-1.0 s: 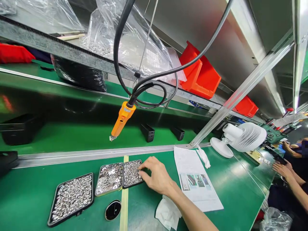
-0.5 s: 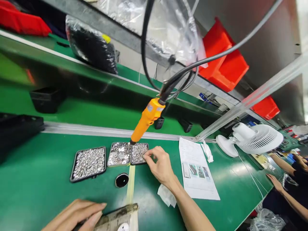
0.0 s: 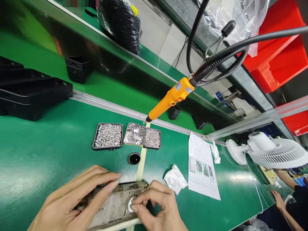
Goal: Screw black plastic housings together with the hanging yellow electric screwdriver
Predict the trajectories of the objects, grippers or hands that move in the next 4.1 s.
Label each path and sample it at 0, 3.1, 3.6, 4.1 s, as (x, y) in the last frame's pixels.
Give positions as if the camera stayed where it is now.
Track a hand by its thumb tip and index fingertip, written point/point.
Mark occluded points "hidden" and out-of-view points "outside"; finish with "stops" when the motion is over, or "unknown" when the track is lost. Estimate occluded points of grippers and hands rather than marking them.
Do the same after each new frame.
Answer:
black plastic housing: hidden (142, 207) (141, 205) (137, 202)
right hand: (133, 205)/(131, 206) (140, 228)/(155, 188) (147, 219)/(149, 192) (165, 185)/(161, 169)

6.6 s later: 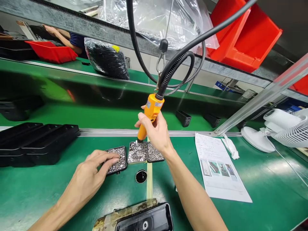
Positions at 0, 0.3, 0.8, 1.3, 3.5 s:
yellow electric screwdriver: (150, 114) (171, 137) (165, 143) (158, 143) (189, 146)
black plastic housing: (145, 222) (145, 222) (145, 222) (145, 222) (140, 230)
small silver screw: hidden (125, 183) (129, 187) (128, 188) (116, 196)
left hand: (118, 160)/(119, 159) (128, 184)/(126, 181) (130, 187)/(129, 185) (127, 188)/(128, 180) outside/(132, 217)
right hand: (137, 114)/(141, 112) (151, 124)/(151, 132) (136, 135)/(139, 146) (123, 138)/(132, 150) (147, 140)/(153, 150)

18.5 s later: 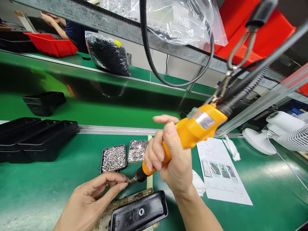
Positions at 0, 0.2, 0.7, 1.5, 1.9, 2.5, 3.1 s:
yellow electric screwdriver: (183, 136) (180, 142) (172, 147) (166, 151) (161, 148) (156, 152) (188, 160)
small silver screw: (128, 183) (128, 187) (128, 189) (131, 186) hidden hidden (109, 201)
left hand: (129, 182)/(126, 182) (131, 183)/(124, 175) (127, 184)/(124, 175) (131, 186)/(131, 173) (128, 216)/(128, 198) outside/(128, 205) outside/(131, 202)
right hand: (166, 118)/(157, 121) (158, 125)/(155, 133) (143, 135)/(146, 143) (131, 141)/(140, 150) (135, 141)/(146, 147) (132, 147)/(142, 152) (157, 143)/(156, 160)

